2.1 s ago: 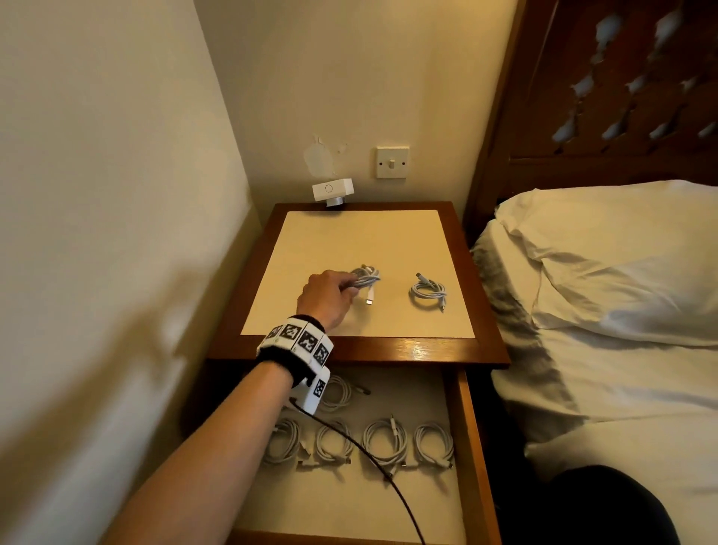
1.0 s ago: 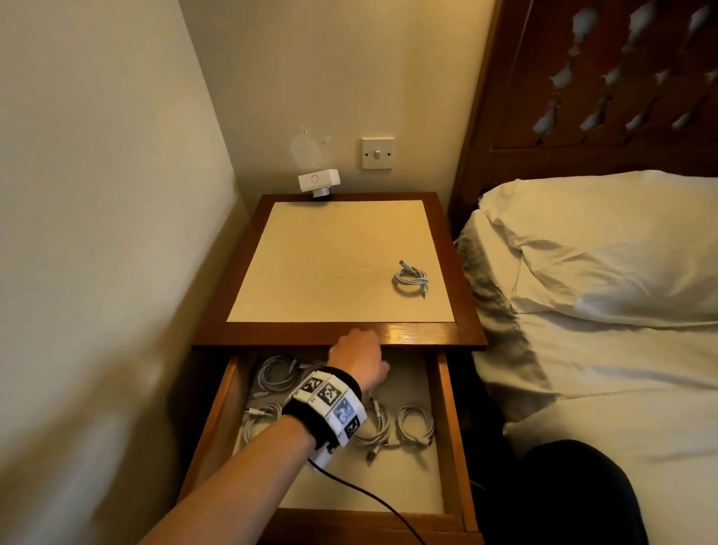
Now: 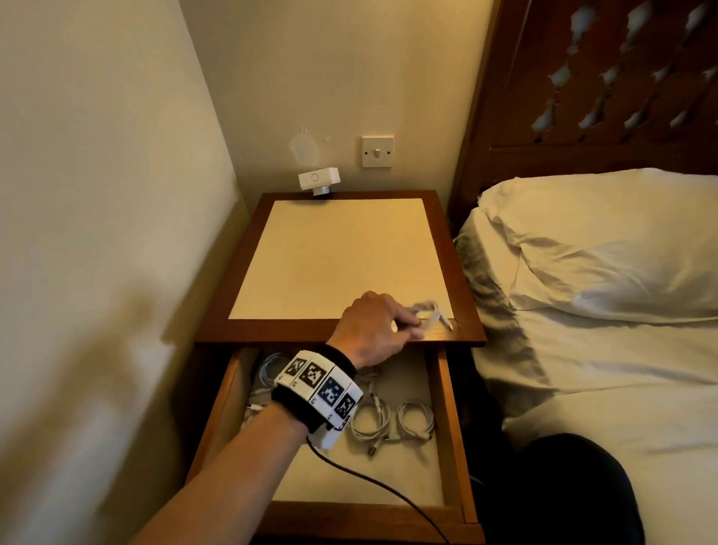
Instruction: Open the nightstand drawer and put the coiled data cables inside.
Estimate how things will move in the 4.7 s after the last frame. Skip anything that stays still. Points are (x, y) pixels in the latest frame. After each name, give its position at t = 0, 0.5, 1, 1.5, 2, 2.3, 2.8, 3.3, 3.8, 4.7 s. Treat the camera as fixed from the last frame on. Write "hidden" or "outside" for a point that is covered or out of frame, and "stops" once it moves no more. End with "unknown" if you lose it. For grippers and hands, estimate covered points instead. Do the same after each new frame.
wooden nightstand drawer: (342, 444) (342, 444) (342, 444) (342, 444) (337, 439) (339, 433) (334, 428) (338, 417) (336, 415) (337, 383)

